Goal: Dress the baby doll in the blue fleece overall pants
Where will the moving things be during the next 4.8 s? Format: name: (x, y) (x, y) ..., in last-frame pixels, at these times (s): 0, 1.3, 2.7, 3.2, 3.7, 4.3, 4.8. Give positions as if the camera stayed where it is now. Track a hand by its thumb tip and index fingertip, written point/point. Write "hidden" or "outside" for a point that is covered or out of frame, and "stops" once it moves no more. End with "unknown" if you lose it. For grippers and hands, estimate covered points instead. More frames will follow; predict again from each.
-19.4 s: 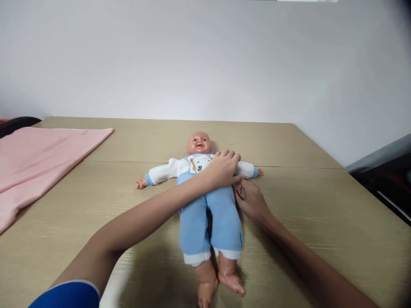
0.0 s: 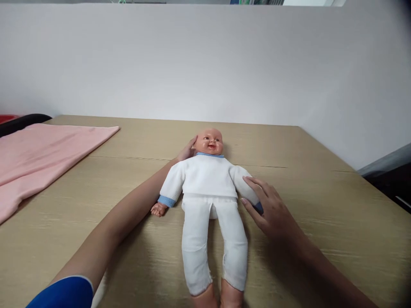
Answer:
baby doll in white clothes: (210, 201) (211, 196) (209, 192) stops
right hand: (245, 199)/(243, 179) (245, 201)/(240, 181) (270, 227)/(275, 205) outside unknown

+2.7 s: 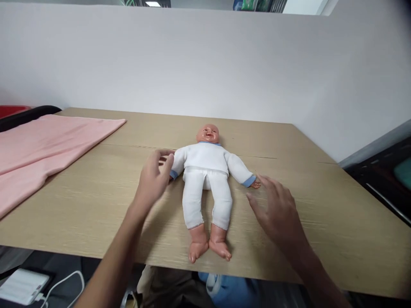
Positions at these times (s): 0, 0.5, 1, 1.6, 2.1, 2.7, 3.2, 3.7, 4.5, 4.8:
blue fleece overall pants: (222, 289) (218, 291) (224, 301) outside outside (215, 263) (205, 268) (210, 251) (213, 248) (212, 243)
left hand: (173, 164)/(174, 162) (205, 274)/(205, 259) (205, 274)/(205, 256) outside (214, 273)/(208, 248) (207, 236)/(212, 223) (201, 247)/(208, 235) (204, 256)/(213, 218) (174, 269)/(201, 242) (195, 222)/(196, 228)
right hand: (254, 199)/(259, 182) (231, 300)/(224, 290) unknown

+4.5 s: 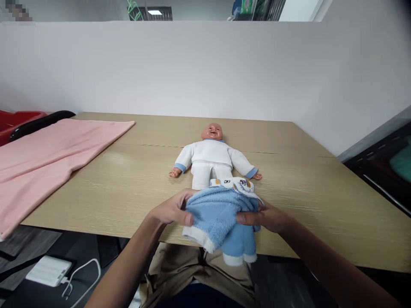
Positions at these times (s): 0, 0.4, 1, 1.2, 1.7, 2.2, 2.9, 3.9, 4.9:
blue fleece overall pants: (222, 216) (222, 212) (224, 209) (220, 213) (217, 235) (210, 231) (209, 219) (213, 193) (216, 196)
left hand: (194, 227)/(212, 217) (207, 198)/(207, 206) (212, 215)/(212, 194) (207, 201)/(210, 196) (205, 225)/(206, 218) (193, 226)/(197, 219) (192, 217)/(191, 200) (194, 196)/(194, 187) (194, 174)/(192, 178)
right hand: (235, 220)/(220, 212) (230, 245)/(211, 222) (223, 207)/(220, 197) (215, 217)/(213, 209) (217, 222)/(207, 211) unknown

